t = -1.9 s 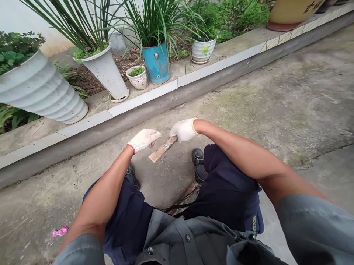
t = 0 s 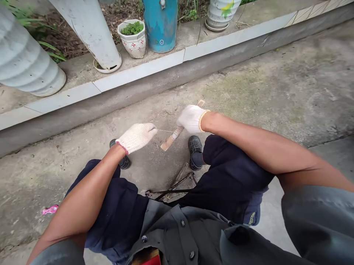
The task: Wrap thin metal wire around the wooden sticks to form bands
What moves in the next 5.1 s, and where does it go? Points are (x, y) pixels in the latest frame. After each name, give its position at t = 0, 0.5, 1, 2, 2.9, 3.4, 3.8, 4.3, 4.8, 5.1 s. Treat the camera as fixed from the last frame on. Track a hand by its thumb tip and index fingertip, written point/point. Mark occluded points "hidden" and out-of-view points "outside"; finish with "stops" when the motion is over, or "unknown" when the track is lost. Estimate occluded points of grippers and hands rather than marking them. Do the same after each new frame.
flat wooden stick with silver wire band: (181, 128) (171, 114) (186, 135) (175, 114) (173, 119) (188, 127) (183, 148) (182, 109) (179, 142) (172, 113)
thin metal wire: (163, 127) (169, 127) (171, 139) (169, 130) (168, 130) (173, 138) (173, 147) (172, 127) (168, 141) (168, 126)
right hand: (187, 129)/(186, 128) (176, 118)/(177, 117) (193, 133)/(191, 134) (178, 123)/(178, 123) (178, 129)/(180, 127) (190, 131)/(189, 131) (194, 148)/(193, 147) (186, 116)/(185, 113) (190, 140)/(187, 141) (177, 120)/(177, 119)

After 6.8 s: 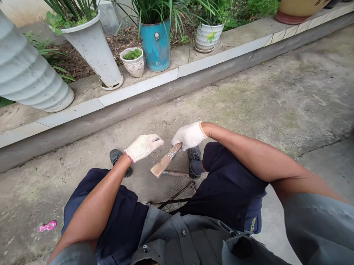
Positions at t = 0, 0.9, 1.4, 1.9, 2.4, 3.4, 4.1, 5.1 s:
flat wooden stick with silver wire band: (175, 150) (177, 148) (174, 115) (178, 144) (173, 113) (169, 116) (178, 149) (176, 152)
thin metal wire: (166, 147) (167, 149) (162, 128) (164, 145) (161, 127) (161, 127) (166, 144) (166, 144)
right hand: (185, 150)/(183, 150) (189, 147)/(187, 147) (178, 120)/(179, 118) (190, 143)/(187, 144) (175, 120)/(177, 118) (172, 126)/(174, 126) (190, 144)/(188, 144) (183, 155)/(181, 153)

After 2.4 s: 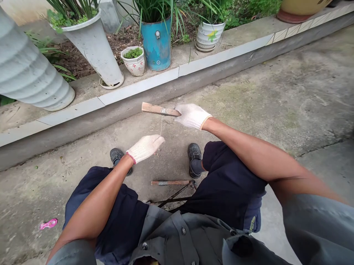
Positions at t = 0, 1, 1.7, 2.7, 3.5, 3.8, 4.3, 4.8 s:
flat wooden stick with silver wire band: (173, 113) (169, 115) (178, 148) (176, 151) (175, 125) (171, 148) (172, 107) (164, 146)
thin metal wire: (161, 126) (161, 126) (166, 144) (166, 143) (165, 134) (164, 146) (162, 122) (159, 140)
left hand: (164, 139)/(160, 148) (165, 137)/(162, 149) (159, 137)/(159, 141) (159, 138)/(160, 143) (163, 140)/(161, 146) (162, 138)/(159, 142) (160, 132)/(160, 138) (157, 134)/(156, 139)
right hand: (175, 119)/(177, 117) (172, 125)/(174, 126) (190, 143)/(188, 143) (183, 154)/(181, 152) (180, 129)/(180, 129) (182, 148)/(183, 145) (178, 115)/(177, 110) (175, 150)/(174, 147)

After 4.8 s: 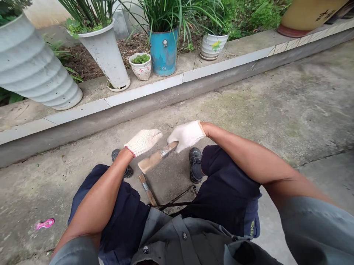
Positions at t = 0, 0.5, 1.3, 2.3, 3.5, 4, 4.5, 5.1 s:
flat wooden stick with silver wire band: (169, 148) (177, 122) (171, 116) (169, 127) (170, 117) (173, 121) (174, 116) (165, 115)
brown wooden stick with gray wire coil: (148, 190) (148, 190) (148, 190) (148, 190) (148, 190) (162, 186) (160, 170) (135, 180)
thin metal wire: (163, 142) (166, 133) (165, 129) (162, 134) (162, 133) (168, 135) (165, 129) (160, 123)
left hand: (162, 136)/(160, 141) (165, 139)/(163, 145) (168, 141)/(166, 150) (165, 135)/(162, 147) (167, 148)/(161, 150) (169, 177)/(166, 174) (161, 156)/(156, 158) (163, 132)/(165, 126)
right hand: (179, 152)/(178, 149) (184, 127)/(181, 125) (174, 127)/(177, 125) (174, 136)/(176, 133) (174, 125)/(176, 124) (177, 129)/(179, 128) (178, 124)/(180, 123) (165, 123)/(171, 123)

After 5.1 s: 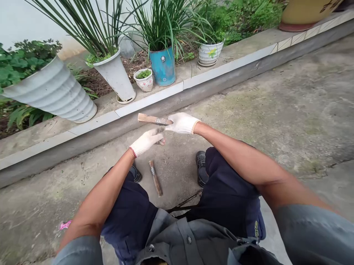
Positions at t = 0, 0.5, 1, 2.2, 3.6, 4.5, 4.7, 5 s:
flat wooden stick with silver wire band: (165, 121) (178, 121) (171, 124) (171, 115) (170, 137) (171, 141) (171, 141) (167, 113)
thin metal wire: (161, 129) (165, 131) (165, 132) (162, 124) (164, 136) (165, 133) (164, 138) (162, 122)
left hand: (164, 136)/(167, 131) (162, 136)/(161, 142) (166, 137)/(164, 144) (164, 132)/(164, 137) (162, 133)/(160, 138) (162, 133)/(160, 139) (163, 134)/(161, 139) (163, 129)/(163, 135)
right hand: (165, 128)/(171, 128) (177, 128)/(178, 125) (174, 132)/(177, 129) (174, 121)/(173, 119) (177, 136)/(176, 136) unknown

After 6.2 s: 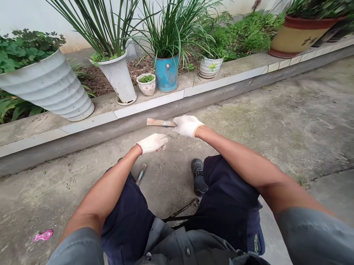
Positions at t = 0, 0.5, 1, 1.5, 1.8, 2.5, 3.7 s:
flat wooden stick with silver wire band: (171, 124) (177, 145) (170, 127) (182, 141) (174, 149) (183, 136) (179, 147)
thin metal wire: (166, 132) (169, 143) (166, 132) (170, 144) (169, 147) (171, 138) (170, 144)
right hand: (174, 129)/(176, 127) (183, 147)/(180, 146) (172, 135)/(176, 136) (183, 147)/(181, 144) (182, 153)/(182, 150) (185, 143)/(183, 139) (188, 149)/(186, 148)

